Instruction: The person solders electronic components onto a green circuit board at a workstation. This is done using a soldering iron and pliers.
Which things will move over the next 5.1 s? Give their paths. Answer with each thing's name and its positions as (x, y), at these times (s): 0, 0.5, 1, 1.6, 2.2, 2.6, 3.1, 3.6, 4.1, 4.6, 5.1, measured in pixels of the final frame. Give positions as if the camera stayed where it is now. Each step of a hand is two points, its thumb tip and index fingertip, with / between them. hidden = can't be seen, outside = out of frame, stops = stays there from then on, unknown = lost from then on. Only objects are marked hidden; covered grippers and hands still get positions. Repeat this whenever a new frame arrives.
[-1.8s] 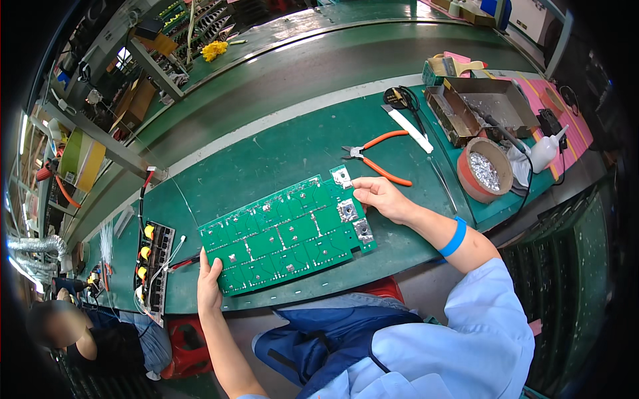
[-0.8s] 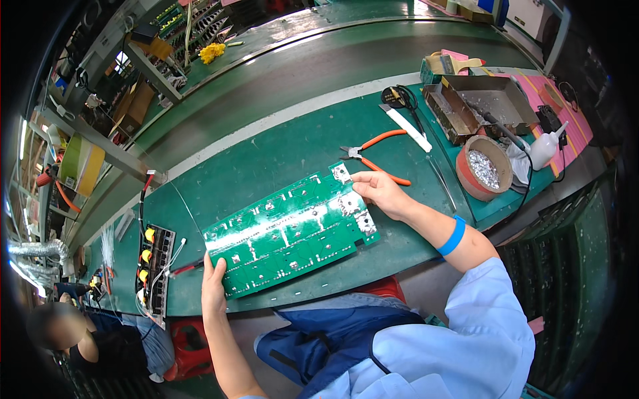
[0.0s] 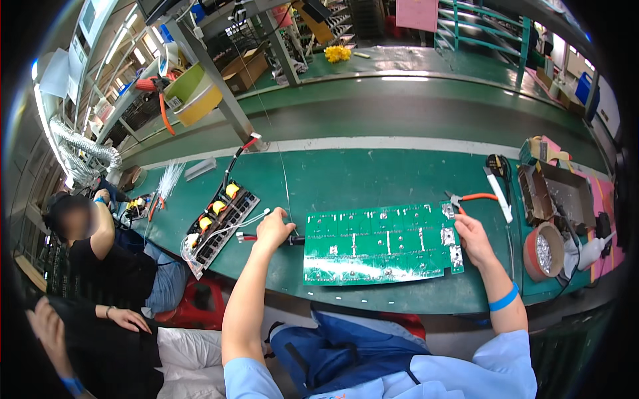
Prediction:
soldering iron: (565, 229) (565, 229) (565, 229) (565, 229) (565, 229) (560, 216) (574, 241) (561, 280) (505, 262) (495, 267) (501, 261)
solder wire: (284, 175) (302, 178) (290, 123) (353, 160) (410, 238) (410, 255) (450, 266) (346, 224) (324, 167) (325, 153) (339, 156)
left hand: (294, 227)/(283, 215) (294, 215)/(291, 213) (268, 195)/(264, 198) (428, 235)/(433, 215) (447, 286)/(448, 284) (448, 310)/(452, 306) (429, 267)/(435, 266) (414, 250)/(415, 246) (415, 244)/(413, 239) (417, 256)/(414, 249) (414, 253)/(412, 247)
right hand: (455, 222)/(446, 216) (455, 221)/(446, 216) (445, 218)/(437, 214) (465, 254)/(449, 234) (550, 234)/(544, 225) (574, 224)/(566, 218) (584, 243)/(576, 229) (552, 267)/(553, 261) (493, 253)/(493, 250) (481, 264)/(485, 256) (490, 262)/(494, 252)

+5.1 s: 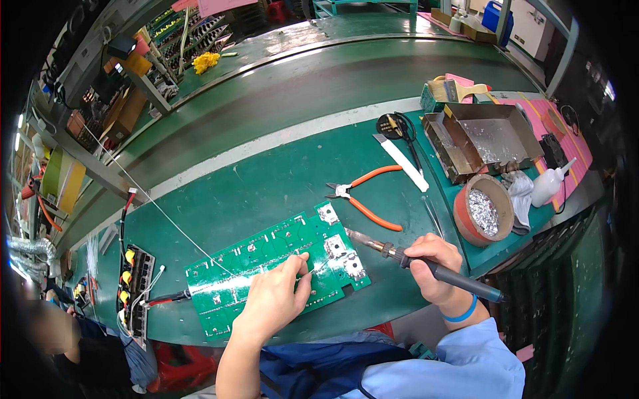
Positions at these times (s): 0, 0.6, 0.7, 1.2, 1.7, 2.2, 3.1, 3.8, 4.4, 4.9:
soldering iron: (417, 262) (413, 265) (411, 266) (400, 261) (400, 260) (409, 272) (409, 276) (406, 273) (406, 275) (414, 277)
solder wire: (165, 214) (166, 220) (168, 222) (175, 228) (173, 227) (160, 226) (164, 222) (169, 219) (170, 212) (173, 216)
left hand: (305, 277)/(299, 272) (311, 280)/(307, 273) (314, 281)/(309, 273) (317, 290)/(313, 278) (317, 286)/(312, 278) (318, 287)/(311, 265) (314, 278)/(310, 268) (305, 284)/(302, 278) (305, 268)/(299, 265) (300, 272)/(296, 264)
right hand: (404, 265)/(406, 252) (407, 264)/(408, 254) (407, 267)/(410, 257) (408, 272)/(409, 258) (401, 274)/(404, 257) (402, 282)/(405, 265) (393, 272)/(395, 266) (396, 278)/(396, 267) (393, 274)/(394, 267) (384, 273)/(387, 267)

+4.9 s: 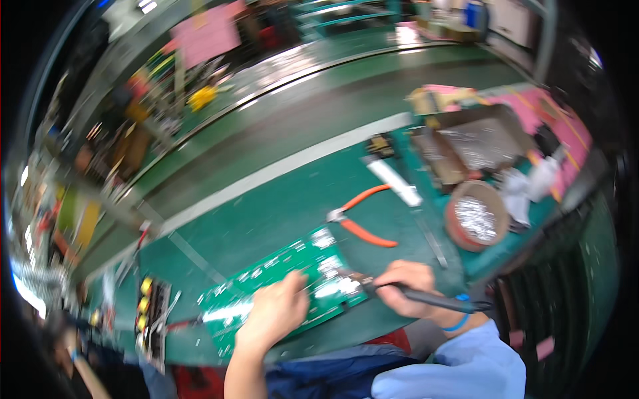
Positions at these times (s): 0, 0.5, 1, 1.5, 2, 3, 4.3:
solder wire: (185, 247) (188, 246) (182, 243) (180, 245) (182, 240) (172, 237) (175, 241)
right hand: (379, 288)/(380, 282) (377, 291)/(380, 284) (378, 289)/(381, 281) (378, 290)/(383, 277) (390, 281)/(393, 272) (380, 285)/(383, 279) (384, 285)/(387, 278)

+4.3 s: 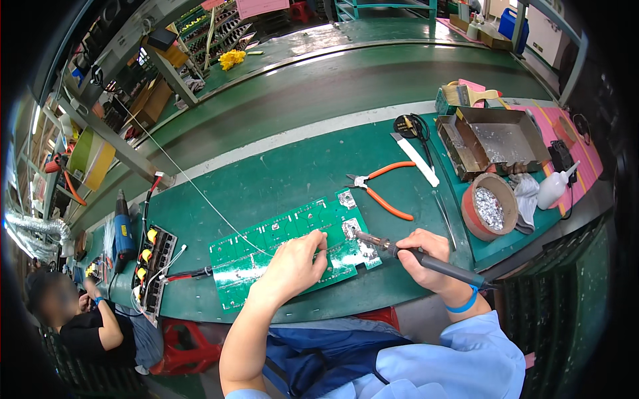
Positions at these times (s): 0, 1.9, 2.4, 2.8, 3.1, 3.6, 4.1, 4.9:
soldering iron: (409, 254) (389, 270) (388, 273) (395, 270) (396, 274) (407, 254) (394, 266) (393, 271)
solder wire: (195, 187) (193, 185) (185, 197) (189, 190) (192, 194) (191, 194) (195, 190) (188, 190)
left hand: (320, 254)/(318, 249) (331, 239)/(330, 234) (323, 242)/(322, 238) (326, 244)/(326, 240) (324, 245)/(325, 240) (321, 245)/(324, 240) (329, 241)/(329, 236) (323, 240)/(323, 235)
right hand: (398, 253)/(402, 246) (375, 274)/(380, 263) (375, 276)/(378, 265) (379, 275)/(383, 260) (379, 277)/(385, 264) (394, 254)/(396, 244) (377, 271)/(381, 255) (378, 277)/(382, 262)

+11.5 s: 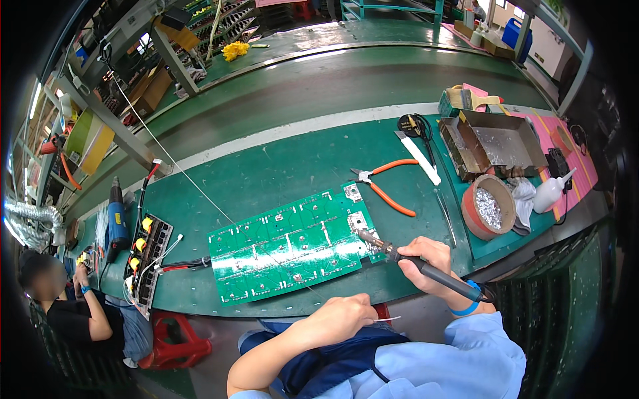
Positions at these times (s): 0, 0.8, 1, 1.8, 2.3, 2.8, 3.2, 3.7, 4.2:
soldering iron: (411, 262) (416, 239) (417, 238) (417, 239) (418, 241) (416, 238) (417, 247) (417, 264) (423, 257)
solder wire: (195, 186) (207, 185) (208, 183) (209, 183) (202, 186) (190, 192) stops
left hand: (370, 321)/(373, 319) (370, 318)/(372, 315) (370, 318)/(372, 315) (369, 317)/(371, 313) (360, 311)/(364, 303) (346, 292)/(340, 287) stops
right hand: (399, 262)/(402, 253) (409, 234)/(404, 227) (409, 234)/(404, 227) (410, 235)/(405, 230) (411, 236)/(406, 232) (407, 234)/(404, 229) (410, 244)/(408, 238) (407, 263)/(407, 255) (413, 257)/(414, 248)

